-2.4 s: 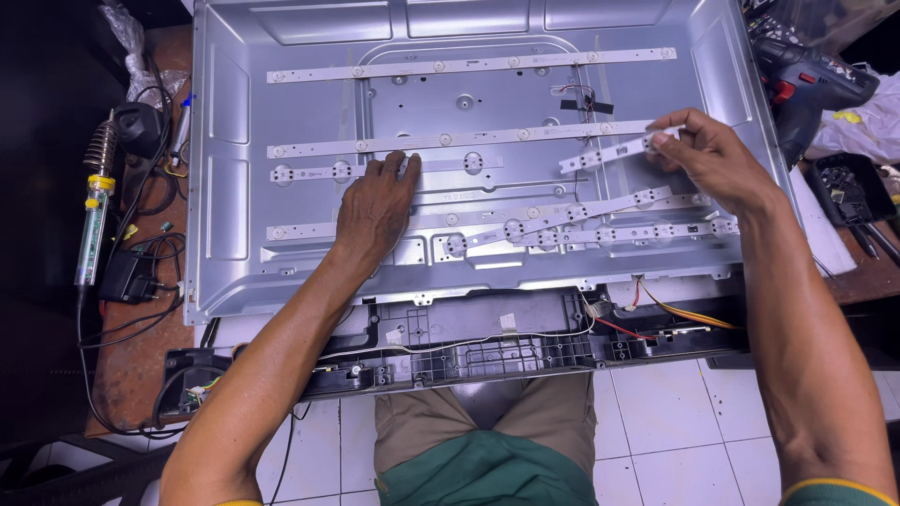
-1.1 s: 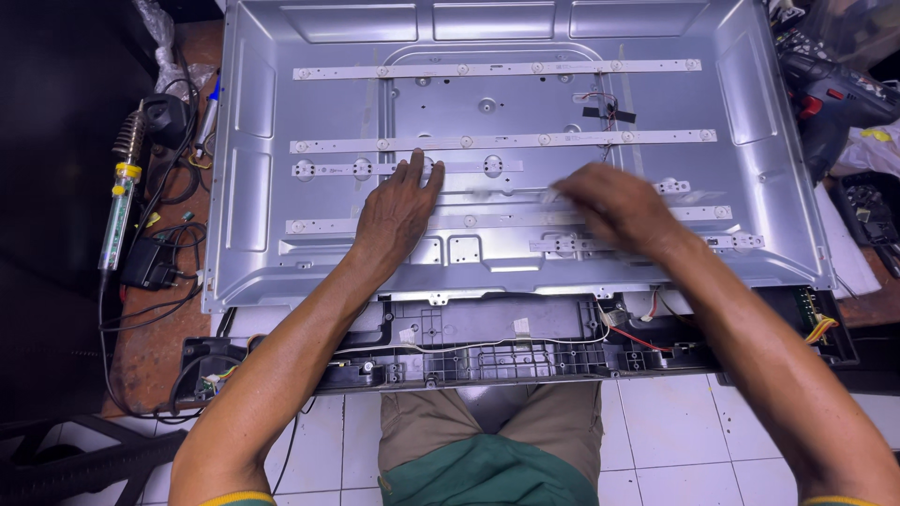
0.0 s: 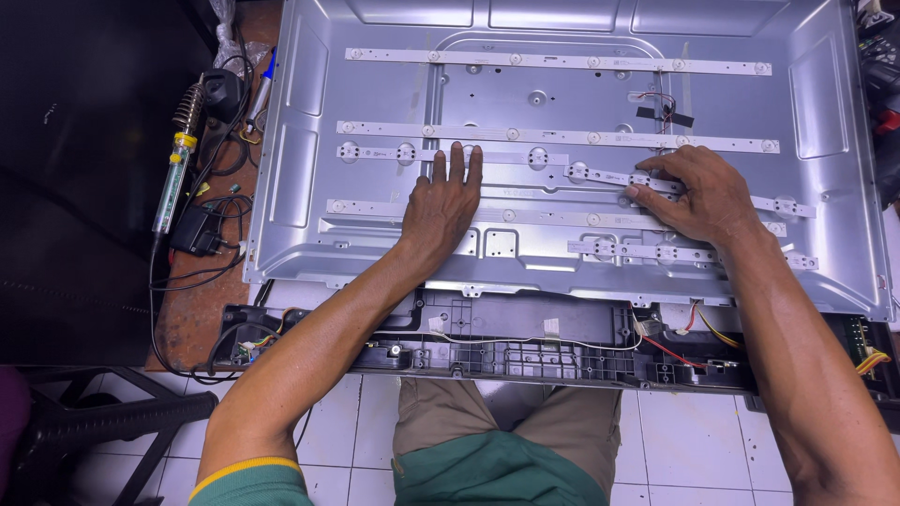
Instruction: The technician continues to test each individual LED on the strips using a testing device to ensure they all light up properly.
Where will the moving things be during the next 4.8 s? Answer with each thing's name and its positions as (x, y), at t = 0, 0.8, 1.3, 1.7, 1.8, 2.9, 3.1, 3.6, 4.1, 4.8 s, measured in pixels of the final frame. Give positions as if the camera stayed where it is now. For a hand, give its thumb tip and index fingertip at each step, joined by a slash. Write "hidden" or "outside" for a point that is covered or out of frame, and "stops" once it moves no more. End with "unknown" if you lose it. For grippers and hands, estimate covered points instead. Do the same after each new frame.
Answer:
left hand: (454, 186)/(475, 148) (438, 176)/(471, 142) (438, 180)/(469, 156) (442, 176)/(468, 155) (442, 176)/(468, 154) (442, 171)/(469, 148) (443, 170)/(469, 148) (541, 243)/(522, 224) (517, 239)/(508, 206) (515, 245)/(513, 200)
right hand: (629, 191)/(641, 168) (647, 181)/(650, 166) stops

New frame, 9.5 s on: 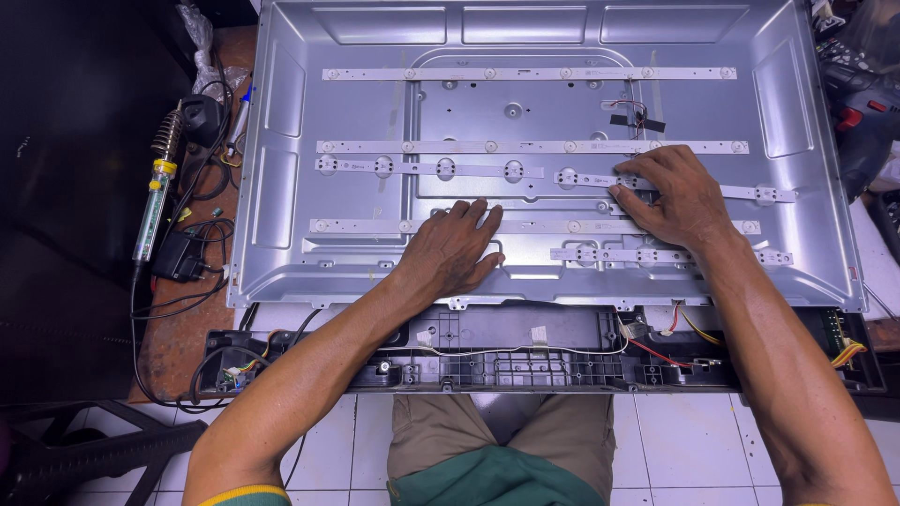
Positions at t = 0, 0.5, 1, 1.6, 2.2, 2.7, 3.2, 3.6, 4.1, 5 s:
right hand: (613, 188)/(618, 170) (615, 189)/(618, 172) (617, 183)/(619, 168) (615, 187)/(617, 171) (611, 193)/(614, 177) (588, 222)/(607, 211) (679, 143)/(679, 159) (678, 145)/(681, 149) (679, 153)/(679, 145) (674, 158)/(677, 148)

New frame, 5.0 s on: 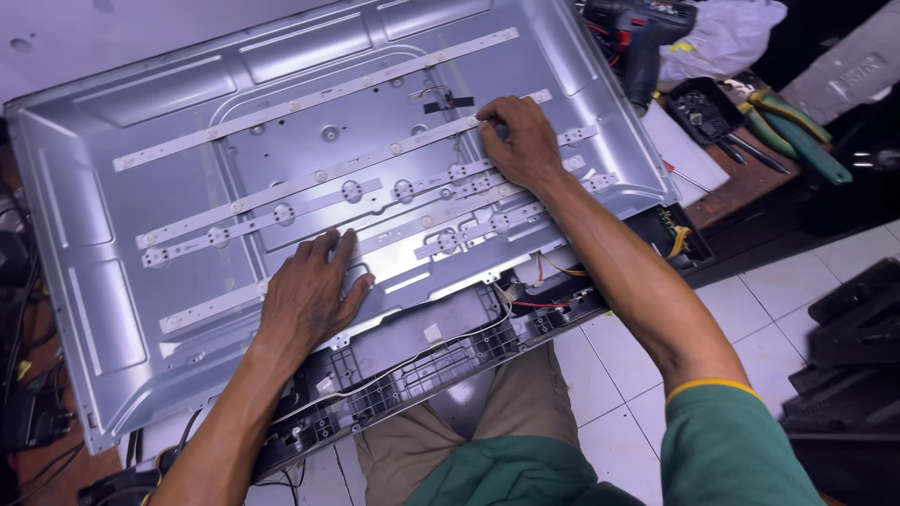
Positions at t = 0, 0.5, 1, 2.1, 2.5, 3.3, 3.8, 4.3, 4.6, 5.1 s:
left hand: (367, 278)/(351, 235) (365, 275)/(349, 233) (362, 273)/(349, 230) (395, 253)/(376, 221) (343, 291)/(325, 265) (347, 268)/(345, 247) (529, 187)/(532, 169) (869, 323)/(838, 293) outside outside
right hand: (484, 127)/(481, 118) (476, 128)/(474, 123) (466, 143)/(464, 135) (505, 226)/(505, 196) (425, 223)/(422, 187) (407, 237)/(402, 199) (579, 134)/(573, 111) outside outside outside

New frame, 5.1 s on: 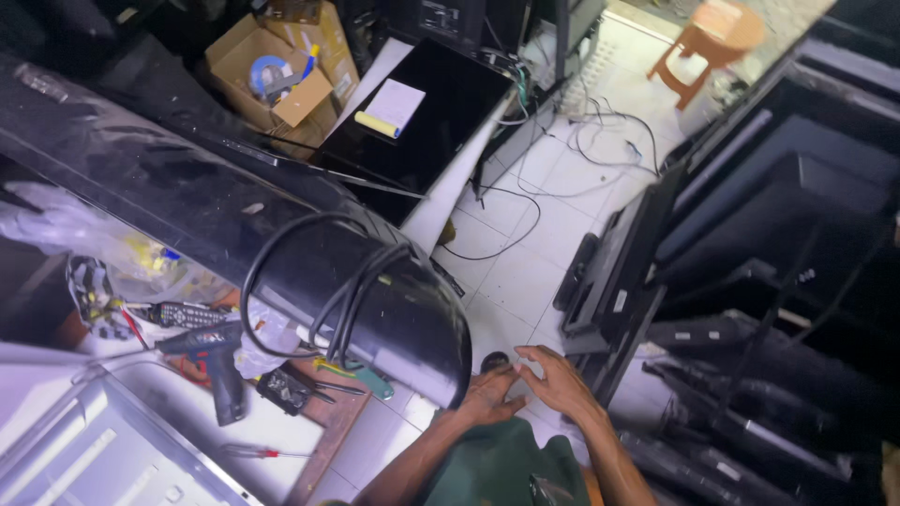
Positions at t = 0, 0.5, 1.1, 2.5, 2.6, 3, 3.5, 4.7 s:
blue tape roll: (270, 73) (270, 73) (270, 73) (270, 73) (270, 73) (270, 73) (268, 48) (271, 90)
small clear plastic bag: (273, 74) (273, 74) (273, 74) (273, 74) (273, 74) (273, 74) hidden (264, 96)
blue and yellow desoldering pump: (308, 66) (308, 66) (308, 66) (308, 66) (308, 66) (302, 90) (270, 37) (300, 60)
gray plastic device: hidden hidden (283, 85) (283, 85) (283, 85) (283, 89) (248, 37) (279, 49)
left hand: (525, 398)/(525, 374) (521, 282)/(502, 261) (481, 145)/(464, 136) (316, 93)/(291, 81) (317, 97)/(295, 87) (323, 104)/(301, 91) stops
right hand: (519, 365)/(515, 350) (455, 200)/(443, 190) (418, 96)/(403, 91) (324, 84)/(306, 74) (318, 83)/(306, 78) (307, 94)/(290, 84) (275, 37)/(257, 35) (279, 76)/(270, 71)

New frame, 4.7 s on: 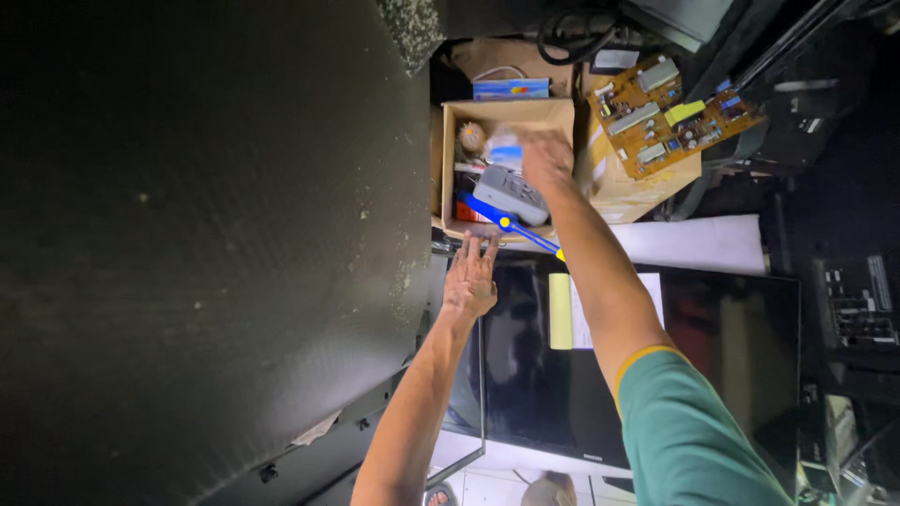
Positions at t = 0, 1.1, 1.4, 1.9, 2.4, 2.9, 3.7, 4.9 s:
blue tape roll: (512, 152) (549, 371) (583, 421) (584, 433) outside outside outside outside
small clear plastic bag: (506, 141) (523, 295) (521, 255) (500, 174) (500, 174) (500, 174) hidden hidden
left hand: (492, 286)/(494, 237) (517, 300)/(500, 293) (508, 266)/(495, 274) (550, 374)/(573, 384) outside outside outside outside
right hand: (527, 161)/(529, 141) (594, 383)/(553, 370) (632, 450)/(594, 434) (613, 462)/(599, 432) outside outside outside outside

